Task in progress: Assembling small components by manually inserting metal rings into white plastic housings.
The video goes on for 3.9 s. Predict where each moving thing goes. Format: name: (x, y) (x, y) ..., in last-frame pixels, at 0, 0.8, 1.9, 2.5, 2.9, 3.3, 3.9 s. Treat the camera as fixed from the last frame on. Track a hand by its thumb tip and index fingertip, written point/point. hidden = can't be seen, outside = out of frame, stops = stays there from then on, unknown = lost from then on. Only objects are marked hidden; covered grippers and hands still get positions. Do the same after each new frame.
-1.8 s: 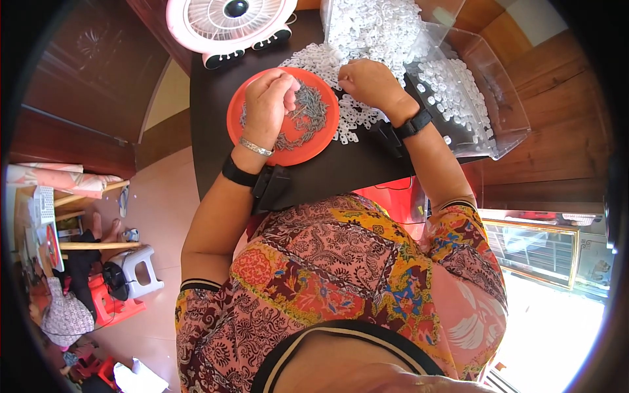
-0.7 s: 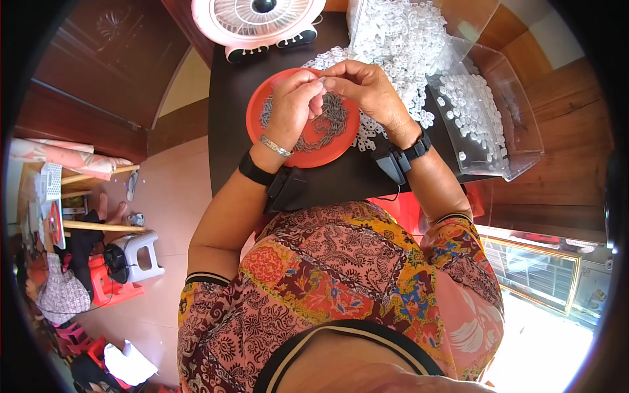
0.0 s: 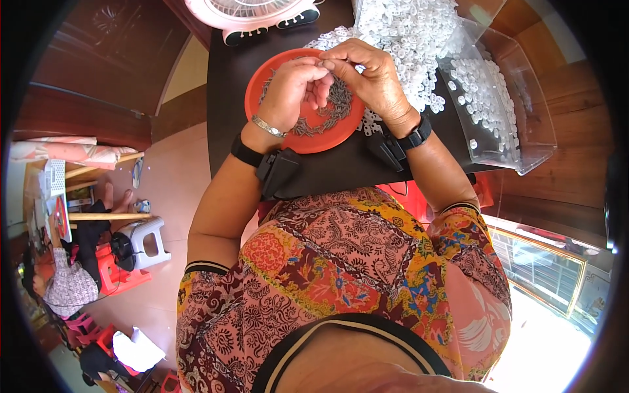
white plastic plate with holes: (320, 64) (303, 57) (304, 54) (317, 61) (332, 75) (321, 66) (328, 73)
left hand: (323, 69)/(330, 82) (299, 56)/(306, 69) (301, 53)/(307, 66) (313, 59)/(317, 71) (328, 76)/(331, 81) (316, 65)/(321, 76) (323, 74)/(325, 78)
right hand: (329, 63)/(325, 58) (324, 103)/(324, 95) (319, 122)/(315, 117) (329, 68)/(332, 72) (328, 66)/(330, 75) (326, 69)/(323, 74) (329, 66)/(329, 71)

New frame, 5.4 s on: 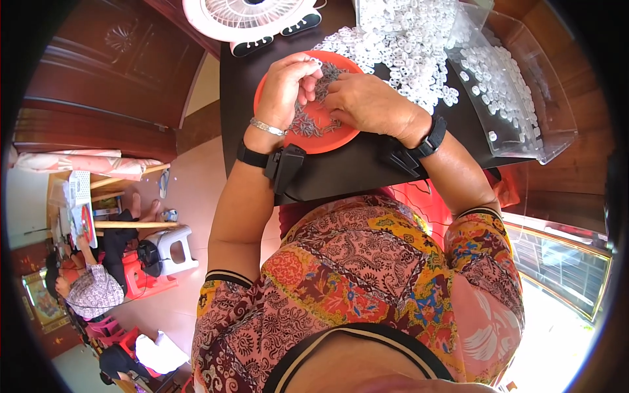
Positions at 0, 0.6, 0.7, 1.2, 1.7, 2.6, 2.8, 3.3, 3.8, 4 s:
white plastic plate with holes: (316, 63) (308, 55) (309, 55) (307, 54) (305, 53) (306, 54) (308, 54) (313, 59) (335, 72) (330, 68)
left hand: (313, 62)/(318, 75) (307, 57)/(312, 70) (307, 57)/(312, 70) (305, 56)/(312, 66) (305, 54)/(311, 65) (305, 55)/(311, 66) (305, 56)/(312, 67) (309, 60)/(316, 71) (331, 73)/(333, 80) (327, 69)/(332, 81)
right hand: (338, 115)/(338, 110) (324, 121)/(320, 116) (325, 118)/(324, 115) (334, 112)/(332, 109) (330, 126)/(326, 123) (341, 110)/(339, 105) (338, 105)/(337, 100) (339, 55)/(333, 57) (332, 61)/(337, 74) (331, 63)/(335, 77)

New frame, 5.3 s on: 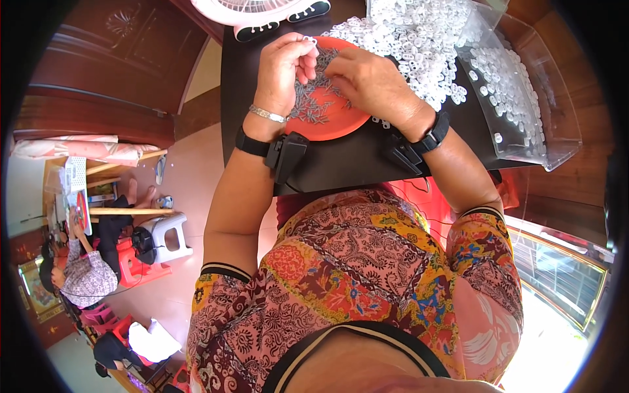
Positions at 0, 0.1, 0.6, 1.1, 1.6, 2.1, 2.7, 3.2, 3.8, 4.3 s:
white plastic plate with holes: (311, 40) (311, 41) (315, 42) (319, 44) (334, 56) (338, 58) (338, 59) (343, 61) (326, 51) (328, 51)
right hand: (338, 79)/(337, 72) (334, 88)/(331, 82) (332, 90)/(333, 84) (344, 58)/(337, 55) (348, 43)/(344, 49) (346, 47)/(345, 56) (345, 49)/(345, 59) (343, 56)/(345, 64) (383, 32)/(383, 26) (395, 44)/(389, 43)

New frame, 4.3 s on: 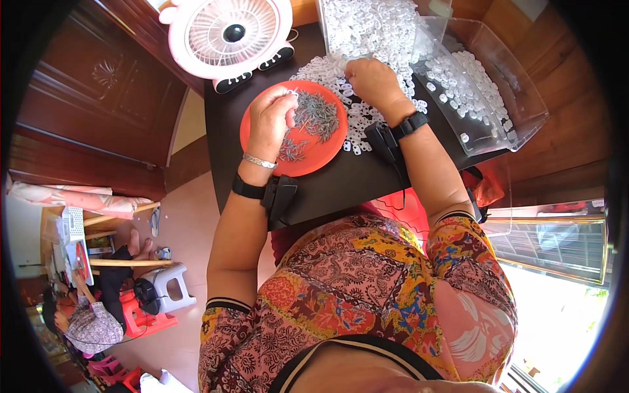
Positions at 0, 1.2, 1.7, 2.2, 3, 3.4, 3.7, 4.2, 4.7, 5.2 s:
white plastic plate with holes: (294, 94) (294, 93) (294, 92) (294, 93) (299, 88) (298, 89) (296, 90) (278, 100) (256, 113) (231, 131)
white plastic housing cap: hidden hidden hidden hidden hidden (316, 84) (311, 89) (307, 86) (302, 83) (296, 79)
left hand: (293, 95)/(295, 108) (292, 96)/(296, 106) (294, 96)/(296, 106) (292, 95)/(296, 105) (301, 93)/(303, 102) (296, 93)/(302, 103) (294, 94)/(301, 100) (314, 55)/(314, 51) (289, 49)/(288, 47) (229, 138)/(243, 146)
right hand: (355, 75)/(350, 75) (350, 91)/(348, 86) (352, 90)/(347, 85) (348, 88)/(348, 81) (335, 82)/(329, 73) (321, 88)/(313, 81) (314, 93)/(308, 87) (338, 48)/(335, 39) (346, 49)/(342, 41) (307, 83)/(294, 73)

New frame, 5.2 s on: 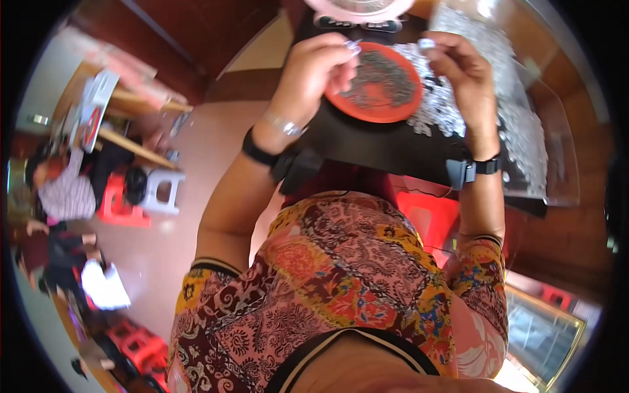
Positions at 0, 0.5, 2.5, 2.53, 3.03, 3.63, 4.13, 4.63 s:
white plastic plate with holes: (352, 45) (362, 98) (371, 117) stops
white plastic housing cap: (426, 45) (390, 103) (382, 109) (382, 109) (375, 110) (378, 112) stops
left hand: (347, 50)/(353, 65) (359, 98)/(364, 114) (369, 118)/(367, 130) (369, 118)/(367, 130) (370, 118)/(369, 130) (368, 114)/(377, 123) (372, 120)/(374, 133) (371, 118)/(375, 130)
right hand: (433, 54)/(426, 40) (397, 109)/(392, 95) (390, 114)/(385, 105) (390, 114)/(385, 105) (383, 117)/(377, 110) (378, 127)/(379, 110) (387, 117)/(384, 109) (387, 121)/(384, 109)

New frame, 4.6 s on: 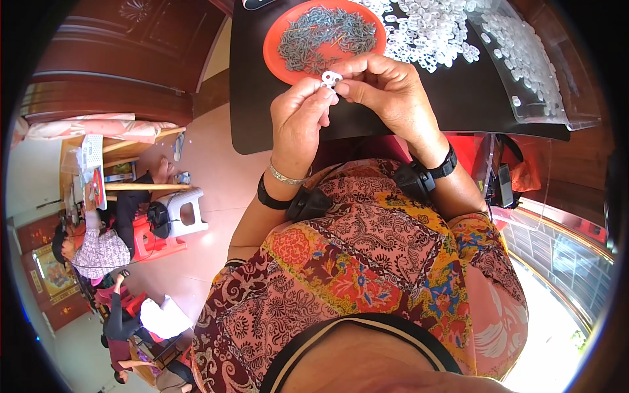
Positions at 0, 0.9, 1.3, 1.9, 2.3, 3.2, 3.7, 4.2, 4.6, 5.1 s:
white plastic plate with holes: (330, 86) (333, 87) (331, 89) (331, 94) (330, 95) (325, 93) (326, 94) (327, 91) (330, 95) (333, 99)
white plastic housing cap: (331, 78) (332, 80) (331, 85) (331, 89) (330, 91) (326, 89) (327, 90) (328, 88) (330, 91) (334, 95)
left hand: (324, 88)/(337, 98) (325, 88)/(339, 91) (321, 84)/(335, 91) (318, 87)/(334, 93) (316, 88)/(329, 100) (314, 88)/(327, 91) (313, 88)/(325, 93) (317, 87)/(327, 94) (317, 87)/(329, 94) (316, 91)/(327, 108)
right hand: (343, 84)/(334, 73) (335, 97)/(333, 80) (334, 102)/(330, 80) (330, 108)/(326, 83) (330, 108)/(325, 86) (331, 101)/(320, 81) (331, 103)/(320, 83) (327, 101)/(321, 84) (327, 109)/(322, 86) (330, 112)/(328, 90)

